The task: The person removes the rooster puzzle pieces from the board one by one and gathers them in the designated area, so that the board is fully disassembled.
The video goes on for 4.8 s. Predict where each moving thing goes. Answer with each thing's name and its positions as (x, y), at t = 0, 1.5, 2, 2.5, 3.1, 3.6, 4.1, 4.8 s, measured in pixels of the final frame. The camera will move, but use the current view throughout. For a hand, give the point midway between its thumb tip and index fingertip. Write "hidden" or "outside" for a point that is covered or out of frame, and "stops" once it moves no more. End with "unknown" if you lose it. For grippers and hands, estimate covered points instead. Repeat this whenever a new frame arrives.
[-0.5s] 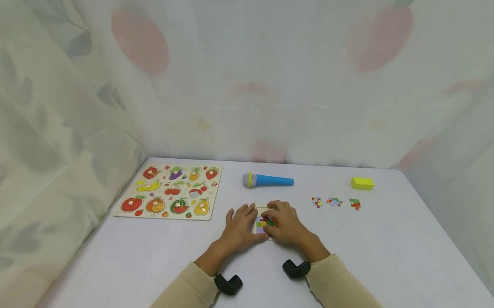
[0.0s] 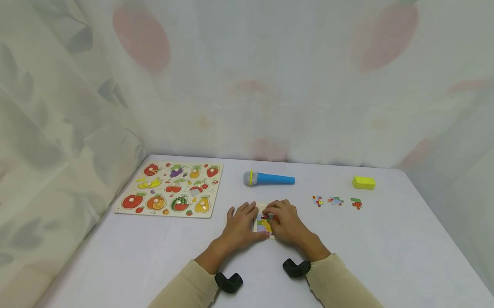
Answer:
purple, green and yellow jigsaw piece: (264, 220) (264, 217) (291, 205) (315, 203) (325, 212) (324, 217) stops
right hand: (261, 218) (260, 214) (287, 205) (312, 205) (324, 213) (322, 218) (322, 219) (322, 214)

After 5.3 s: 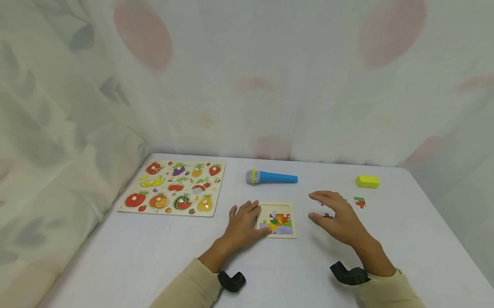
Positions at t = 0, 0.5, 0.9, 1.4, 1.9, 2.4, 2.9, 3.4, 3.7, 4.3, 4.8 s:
green and orange multicolored jigsaw piece: (276, 219) (276, 219) (276, 219) (275, 218) (275, 219) (275, 220) (275, 219) (274, 216) (281, 213) (304, 209) (325, 207)
right hand: (305, 207) (281, 208) (272, 209) (268, 215) (267, 218) (272, 215) (269, 216) (270, 213) (277, 210) (302, 208) (324, 209)

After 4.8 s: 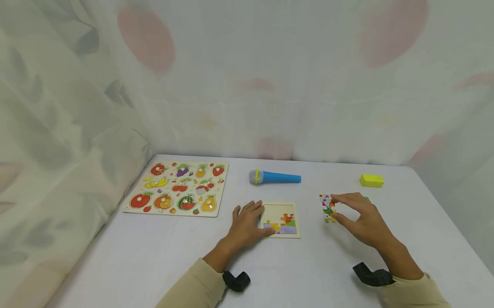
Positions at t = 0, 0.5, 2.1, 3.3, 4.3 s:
green and orange multicolored jigsaw piece: (329, 207) (345, 209) (352, 219) hidden (351, 220)
right hand: (328, 208) (345, 209) (352, 217) (322, 206) (287, 207)

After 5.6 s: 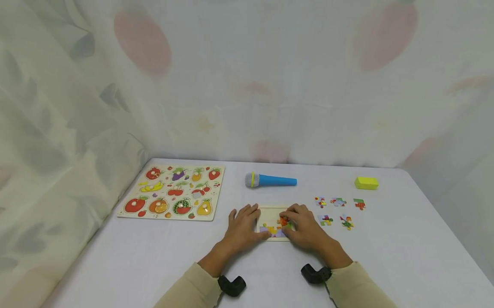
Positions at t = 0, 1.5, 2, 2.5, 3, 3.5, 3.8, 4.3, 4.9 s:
orange-red jigsaw piece: (284, 222) (282, 220) (285, 214) (304, 208) (322, 208) (338, 209) (348, 209) (360, 212) (364, 220)
right hand: (275, 224) (278, 219) (283, 213) (303, 208) (324, 208) (341, 211) (352, 211) (361, 214) (366, 219)

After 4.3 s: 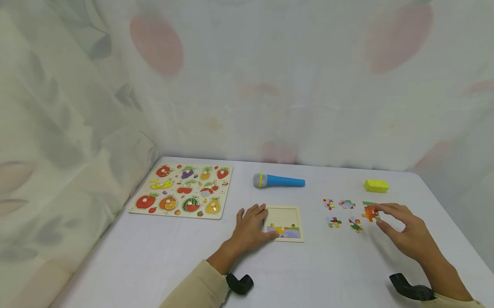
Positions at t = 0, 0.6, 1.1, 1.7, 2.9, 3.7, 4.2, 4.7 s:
orange-red jigsaw piece: (370, 215) (374, 222) stops
right hand: (371, 216) (375, 222) (375, 225) (377, 221) (332, 208) (296, 208) (279, 211) (271, 216)

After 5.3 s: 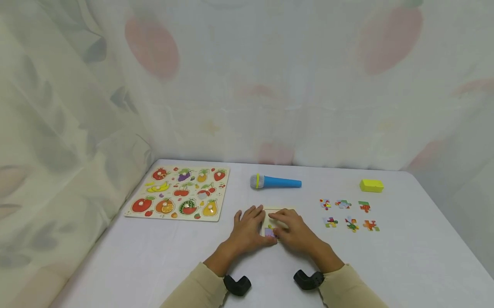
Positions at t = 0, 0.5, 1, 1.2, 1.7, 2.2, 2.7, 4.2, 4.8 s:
lavender corner jigsaw piece: (269, 232) (270, 232) (270, 231) (270, 231) (270, 230) (282, 222) (305, 222) (338, 240) (338, 244)
right hand: (266, 224) (267, 228) (267, 229) (265, 228) (264, 228) (280, 220) (303, 221) (339, 240) (336, 244)

